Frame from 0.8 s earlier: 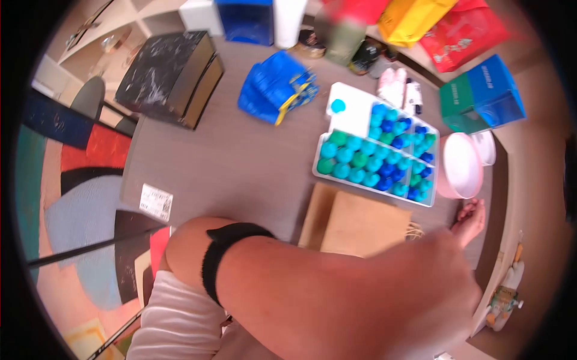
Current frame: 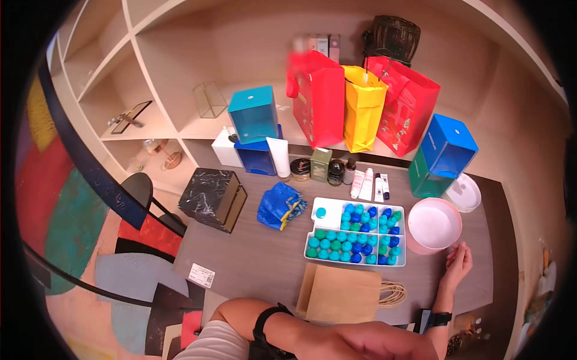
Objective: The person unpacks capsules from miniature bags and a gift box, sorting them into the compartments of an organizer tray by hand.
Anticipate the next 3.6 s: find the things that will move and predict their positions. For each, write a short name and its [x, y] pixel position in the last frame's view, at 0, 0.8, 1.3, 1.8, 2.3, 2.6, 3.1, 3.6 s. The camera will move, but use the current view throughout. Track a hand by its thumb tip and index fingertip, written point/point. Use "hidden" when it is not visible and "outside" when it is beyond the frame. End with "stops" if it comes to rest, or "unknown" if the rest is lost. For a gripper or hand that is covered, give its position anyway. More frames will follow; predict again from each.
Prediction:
left hand: outside outside outside outside outside [341, 321]/[395, 316] [280, 208]/[285, 219] [298, 216]/[288, 232]
right hand: [464, 243]/[454, 248] [463, 245]/[452, 251] [462, 244]/[452, 251] [462, 244]/[451, 251] [462, 244]/[451, 251] [461, 245]/[450, 251] [454, 255]/[443, 262] [433, 249]/[422, 258]

